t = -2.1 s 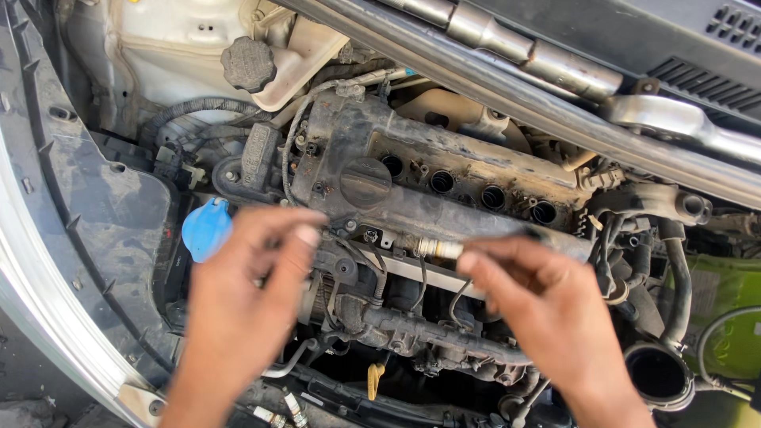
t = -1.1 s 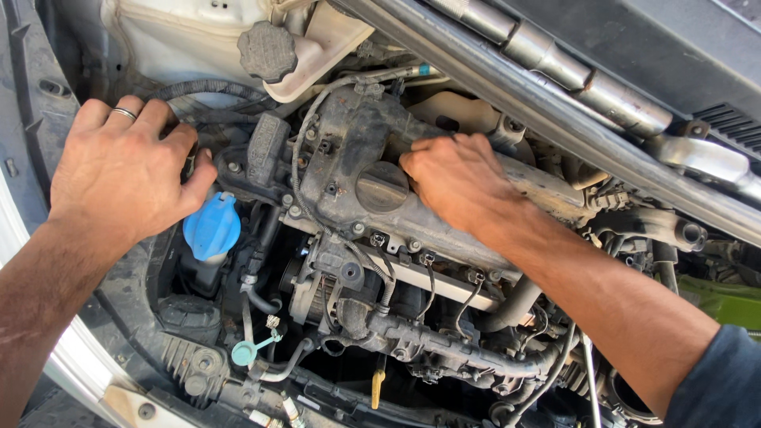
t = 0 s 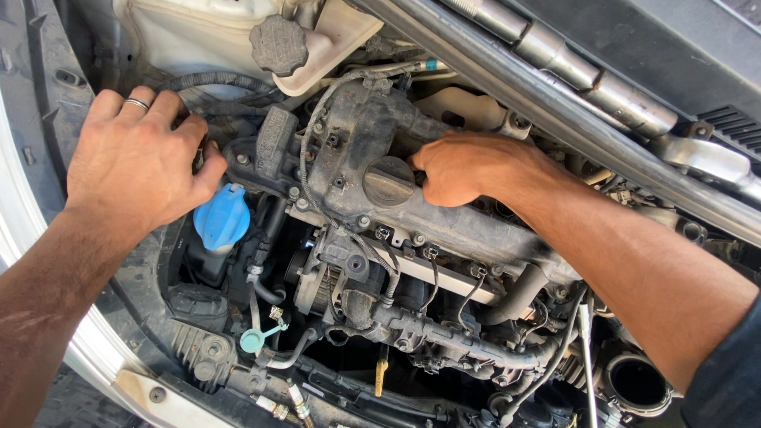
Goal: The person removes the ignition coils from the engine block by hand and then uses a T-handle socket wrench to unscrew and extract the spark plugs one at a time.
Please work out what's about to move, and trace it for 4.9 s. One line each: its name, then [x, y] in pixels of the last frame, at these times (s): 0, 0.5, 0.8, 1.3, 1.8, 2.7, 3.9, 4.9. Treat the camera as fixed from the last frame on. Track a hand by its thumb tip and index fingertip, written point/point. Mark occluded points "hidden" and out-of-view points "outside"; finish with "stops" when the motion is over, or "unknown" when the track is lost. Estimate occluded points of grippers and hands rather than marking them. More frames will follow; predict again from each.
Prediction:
spark plug: hidden outside outside outside outside outside outside [464, 181]
right hand: [439, 184]/[412, 178] [446, 182]/[415, 160] [439, 176]/[449, 189] [449, 182]/[410, 167] [442, 177]/[442, 176] [458, 177]/[454, 190] outside [458, 187]/[462, 176]

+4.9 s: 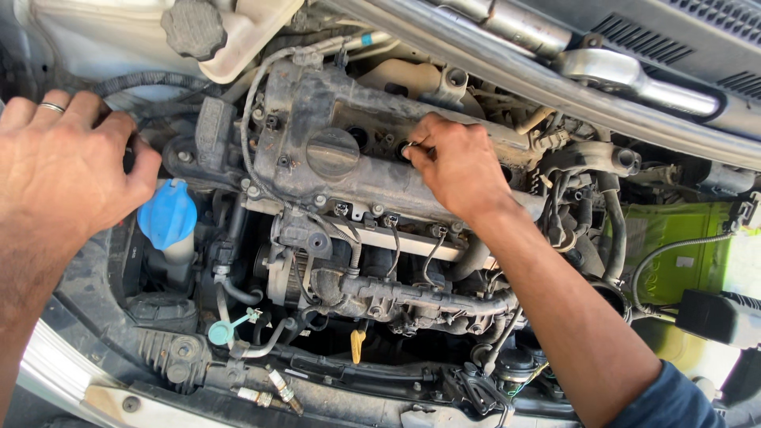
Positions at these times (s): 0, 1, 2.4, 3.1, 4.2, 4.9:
left hand: [140, 141]/[116, 125] [377, 93]/[369, 93] [364, 94]/[351, 99] [363, 93]/[348, 96] stops
right hand: [407, 154]/[411, 143] [418, 161]/[421, 166] [416, 159]/[400, 151] [422, 165]/[395, 149] [405, 159]/[402, 154] [409, 166]/[417, 161]

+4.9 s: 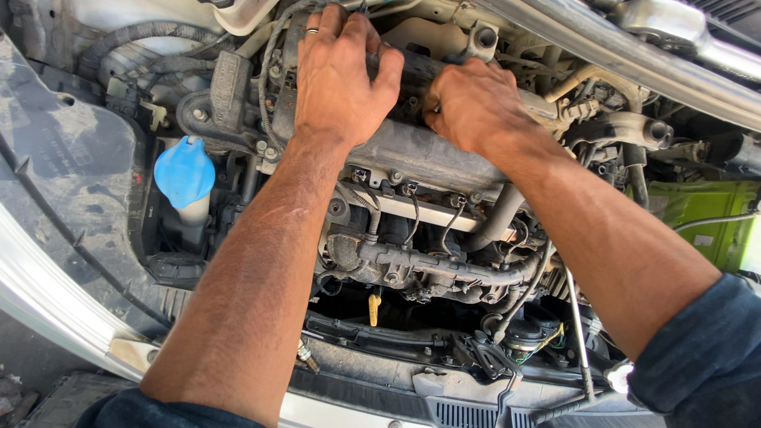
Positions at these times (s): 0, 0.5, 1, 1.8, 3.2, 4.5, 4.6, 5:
spark plug: [306, 355] [306, 355] [306, 355] [306, 355] [306, 355] [347, 378] [351, 380] [517, 140]
right hand: [432, 132]/[440, 128] [426, 125]/[437, 113] [431, 125]/[443, 122] [432, 120]/[426, 128] [426, 114]/[442, 140] [299, 377]/[297, 369] [366, 375]/[348, 353] [543, 151]/[545, 138]

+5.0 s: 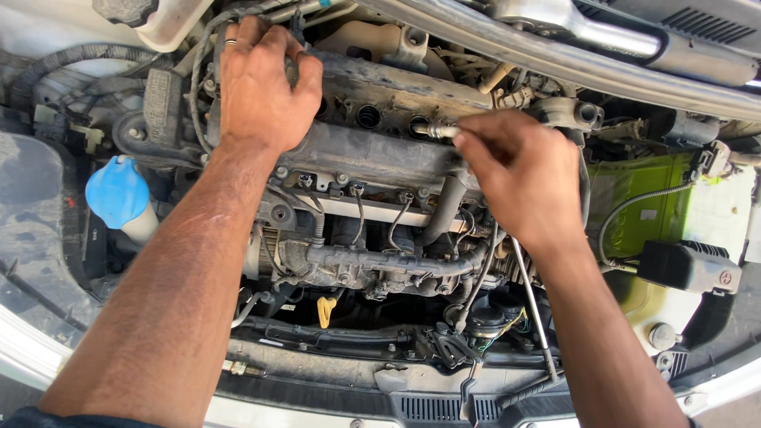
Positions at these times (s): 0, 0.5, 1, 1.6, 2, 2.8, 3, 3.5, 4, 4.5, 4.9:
spark plug: [439, 131] [422, 128] hidden hidden hidden hidden hidden hidden hidden hidden hidden
spark plug: [241, 369] [241, 369] [241, 369] [241, 369] [241, 369] [241, 369] [241, 369] [310, 344] [404, 312] [490, 130] hidden
right hand: [460, 139]/[464, 127] [440, 137]/[426, 123] [420, 141]/[421, 132] [416, 134]/[413, 132] [436, 130]/[438, 134] [410, 129]/[423, 155] [337, 302]/[331, 311] outside/[206, 373] [424, 338]/[412, 310] [509, 135]/[510, 131] [476, 144]/[474, 142]

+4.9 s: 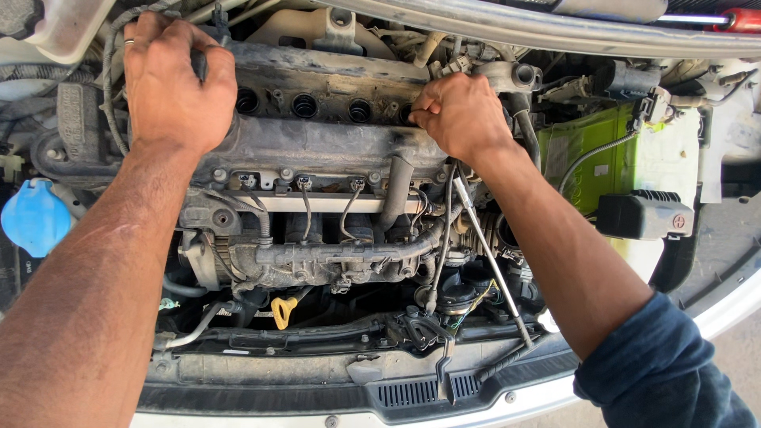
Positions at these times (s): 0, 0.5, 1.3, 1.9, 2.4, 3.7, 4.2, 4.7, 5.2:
left hand: [211, 49]/[209, 55] [210, 49]/[207, 54] [212, 46]/[209, 51] [211, 47]/[208, 54] [211, 49]/[207, 52] [210, 49]/[206, 51] [208, 49]/[202, 42] [205, 51]/[195, 32] [206, 50]/[199, 32]
right hand: [416, 117]/[416, 116] [408, 120]/[402, 118] [412, 125]/[420, 147] [383, 114]/[412, 127] [375, 103]/[424, 153] [367, 103]/[416, 154] [371, 107]/[420, 147] [380, 112]/[429, 145] [375, 107]/[417, 153]

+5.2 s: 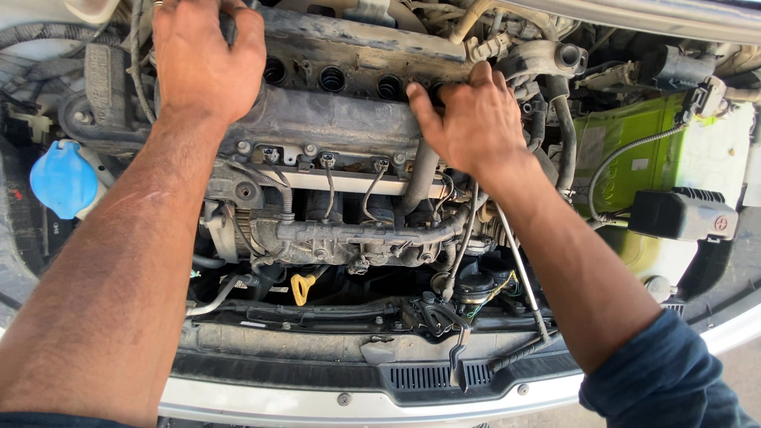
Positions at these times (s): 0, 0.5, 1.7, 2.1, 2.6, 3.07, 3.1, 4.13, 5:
left hand: [240, 17]/outside [244, 4]/outside [234, 13]/outside [234, 10]/outside [236, 10]/outside [237, 12]/[236, 19] [236, 11]/[237, 19] [235, 10]/[242, 14] [249, 19]/[239, 27]
right hand: [411, 86]/[451, 138] [409, 74]/[446, 138] [434, 96]/[441, 87] [437, 94]/[449, 84] [435, 93]/[444, 88] [495, 121]/[495, 131] [504, 137]/[506, 152] [466, 211]/[459, 188] outside

